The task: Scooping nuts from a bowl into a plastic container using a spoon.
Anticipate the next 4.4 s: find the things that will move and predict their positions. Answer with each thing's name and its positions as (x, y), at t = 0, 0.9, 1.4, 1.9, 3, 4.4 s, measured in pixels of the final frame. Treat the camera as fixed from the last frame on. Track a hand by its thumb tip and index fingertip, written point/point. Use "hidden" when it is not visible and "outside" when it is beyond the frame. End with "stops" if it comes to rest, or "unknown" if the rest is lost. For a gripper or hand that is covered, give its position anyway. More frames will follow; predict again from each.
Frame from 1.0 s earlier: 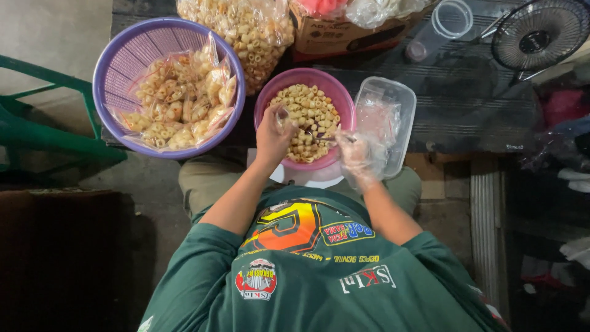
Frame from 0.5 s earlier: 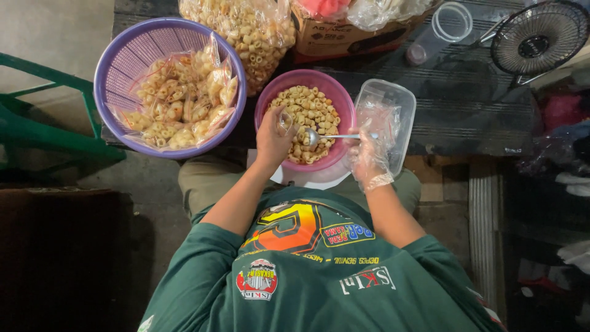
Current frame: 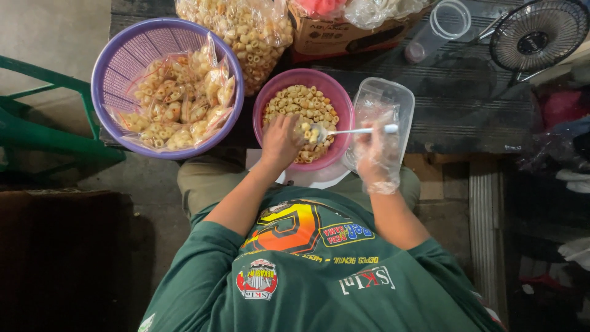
metal spoon: (350, 132) (341, 131) (326, 136) (328, 143) (345, 132) (331, 140)
small clear plastic snack bag: (303, 132) (299, 128) (293, 125) (287, 126) (305, 130) (290, 127)
left hand: (302, 142)/(297, 118) (308, 137)/(298, 114) (301, 131)/(291, 112) (298, 132)/(285, 111) (310, 143)/(300, 120) (298, 134)/(286, 112)
right hand: (358, 134)/(362, 124) (367, 128)/(353, 136) (332, 133)/(334, 139) (328, 147)/(328, 138) (373, 120)/(359, 123) (341, 129)/(336, 133)

